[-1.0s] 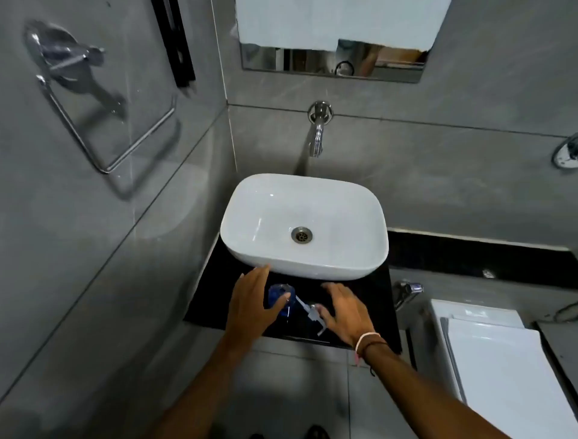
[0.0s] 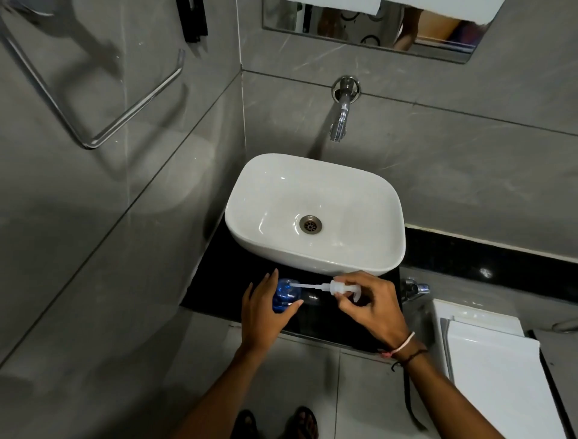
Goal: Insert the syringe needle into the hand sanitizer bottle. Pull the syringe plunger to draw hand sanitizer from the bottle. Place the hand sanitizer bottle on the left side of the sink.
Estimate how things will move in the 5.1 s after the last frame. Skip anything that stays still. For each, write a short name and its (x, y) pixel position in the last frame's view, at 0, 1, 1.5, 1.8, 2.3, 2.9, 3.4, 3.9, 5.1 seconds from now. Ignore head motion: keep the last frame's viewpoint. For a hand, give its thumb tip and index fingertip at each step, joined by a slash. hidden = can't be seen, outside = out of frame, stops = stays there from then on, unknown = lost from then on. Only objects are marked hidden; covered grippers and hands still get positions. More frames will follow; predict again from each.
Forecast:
white pump dispenser top with tube: (340, 289) (289, 282) (288, 279) (290, 280) (291, 280) (291, 282) (291, 283) (290, 284) (275, 280)
left hand: (301, 302)/(275, 272) (295, 305)/(276, 274) (296, 306)/(276, 274) (297, 305)/(275, 272) (298, 304)/(276, 273) (295, 306)/(276, 276) (296, 306)/(276, 278) (297, 307)/(277, 278) (286, 302)/(267, 271)
right hand: (338, 296)/(334, 283) (292, 299)/(298, 284) (287, 295)/(295, 283) (287, 296)/(293, 276) (284, 295)/(287, 276) (282, 295)/(284, 276) (281, 291)/(283, 280) (305, 285)/(292, 275) (328, 261)/(340, 239)

